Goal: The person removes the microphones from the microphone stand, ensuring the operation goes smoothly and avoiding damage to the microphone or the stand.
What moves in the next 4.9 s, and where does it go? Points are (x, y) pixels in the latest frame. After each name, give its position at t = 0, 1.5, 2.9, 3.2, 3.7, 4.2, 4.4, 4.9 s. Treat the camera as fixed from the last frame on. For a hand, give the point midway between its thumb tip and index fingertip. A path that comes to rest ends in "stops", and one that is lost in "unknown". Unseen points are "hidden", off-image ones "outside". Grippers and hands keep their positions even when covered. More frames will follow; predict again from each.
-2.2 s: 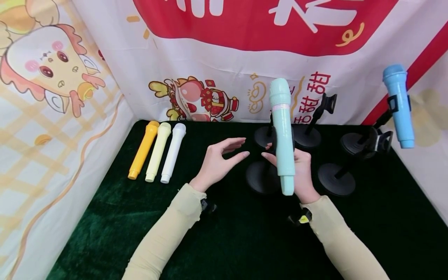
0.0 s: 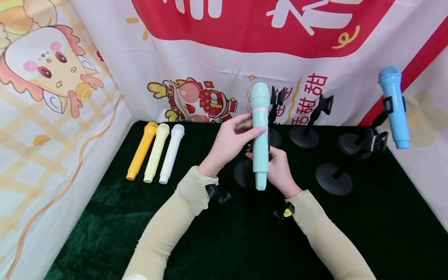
mint green microphone: (260, 136) (261, 125) (261, 123) (261, 123) (261, 121) (261, 120) (261, 118) (261, 113)
left hand: (256, 120) (257, 108) (256, 117) (257, 116) (256, 115) (255, 113) (255, 111) (255, 105)

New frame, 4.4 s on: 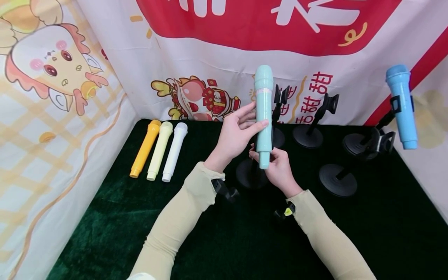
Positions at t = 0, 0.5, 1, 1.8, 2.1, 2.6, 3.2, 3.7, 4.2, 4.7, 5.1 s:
mint green microphone: (264, 117) (264, 113) (263, 110) (264, 109) (264, 106) (263, 101) (260, 90) (233, 70) (226, 83) (220, 100) (212, 114)
left hand: (258, 110) (258, 104) (258, 102) (260, 109) (260, 106) (260, 102) (256, 93) (232, 78) (223, 86) (216, 102) (210, 115)

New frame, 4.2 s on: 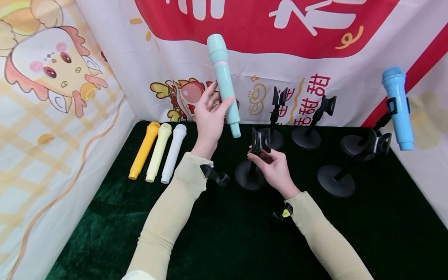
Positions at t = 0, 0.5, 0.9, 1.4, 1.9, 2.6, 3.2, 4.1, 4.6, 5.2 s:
mint green microphone: (225, 85) (218, 102) (211, 115) (203, 131) (194, 146) (188, 154) (187, 154) (183, 156) stops
left hand: (222, 88) (215, 104) (209, 116) (200, 130) (192, 144) (185, 150) (185, 150) (222, 133) (252, 137) (255, 138)

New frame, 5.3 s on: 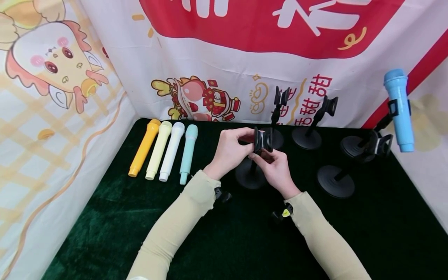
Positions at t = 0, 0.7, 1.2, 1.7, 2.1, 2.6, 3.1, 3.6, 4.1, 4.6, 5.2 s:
black microphone stand: (257, 159) (256, 160) (256, 160) (256, 160) (255, 159) (256, 160) (256, 160) (262, 159) (286, 157) (305, 153) (304, 147)
left hand: (256, 137) (256, 138) (256, 140) (256, 141) (256, 142) (255, 144) (255, 144) (262, 141) (257, 147) (253, 150) (252, 150)
right hand: (247, 151) (246, 155) (247, 155) (247, 155) (247, 155) (246, 156) (246, 163) (252, 164) (275, 159) (293, 154) (293, 148)

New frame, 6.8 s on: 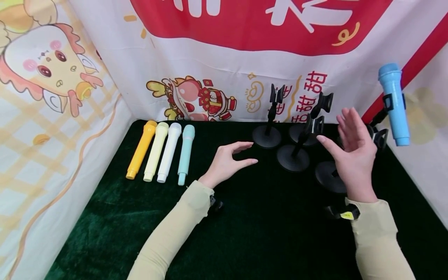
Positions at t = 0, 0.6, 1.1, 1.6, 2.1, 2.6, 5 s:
blue microphone: (395, 104) (395, 104) (395, 104) (395, 104) (395, 104) (396, 104) (426, 122)
black microphone stand: (373, 124) (373, 124) (373, 124) (373, 124) (373, 124) (371, 125) (387, 151)
right hand: (331, 123) (396, 117) (394, 131) (372, 145) (366, 136) (369, 127) (390, 138)

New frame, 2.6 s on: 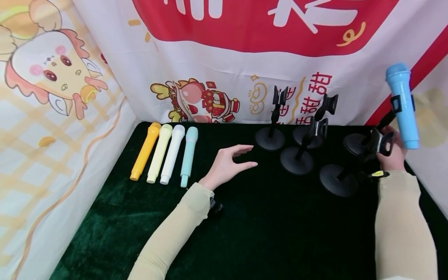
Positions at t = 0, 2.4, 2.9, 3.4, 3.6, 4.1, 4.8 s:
blue microphone: (404, 106) (436, 124) (432, 131) (428, 139) (428, 138) (417, 125) (368, 117)
black microphone stand: (378, 128) (395, 154) (393, 164) (392, 175) (392, 177) (376, 178) (331, 172)
right hand: (377, 129) (398, 140) unknown

